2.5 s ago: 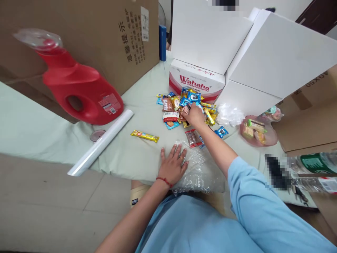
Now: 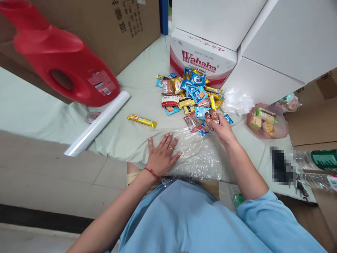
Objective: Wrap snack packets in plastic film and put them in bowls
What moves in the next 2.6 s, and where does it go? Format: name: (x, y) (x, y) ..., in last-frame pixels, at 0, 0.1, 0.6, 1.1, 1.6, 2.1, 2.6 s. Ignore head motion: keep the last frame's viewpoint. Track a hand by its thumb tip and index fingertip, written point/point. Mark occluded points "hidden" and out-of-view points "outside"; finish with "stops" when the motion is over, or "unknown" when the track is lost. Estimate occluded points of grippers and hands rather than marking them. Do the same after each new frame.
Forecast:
orange-brown snack packet: hidden (204, 128) (192, 149) (190, 149) (197, 146) (191, 150) (191, 150)
left hand: (179, 153)/(179, 138) (179, 152)/(179, 138) (179, 153)/(179, 137) (180, 152)/(178, 136) (182, 156)/(176, 136) (177, 156)/(175, 136) (157, 165)/(171, 151)

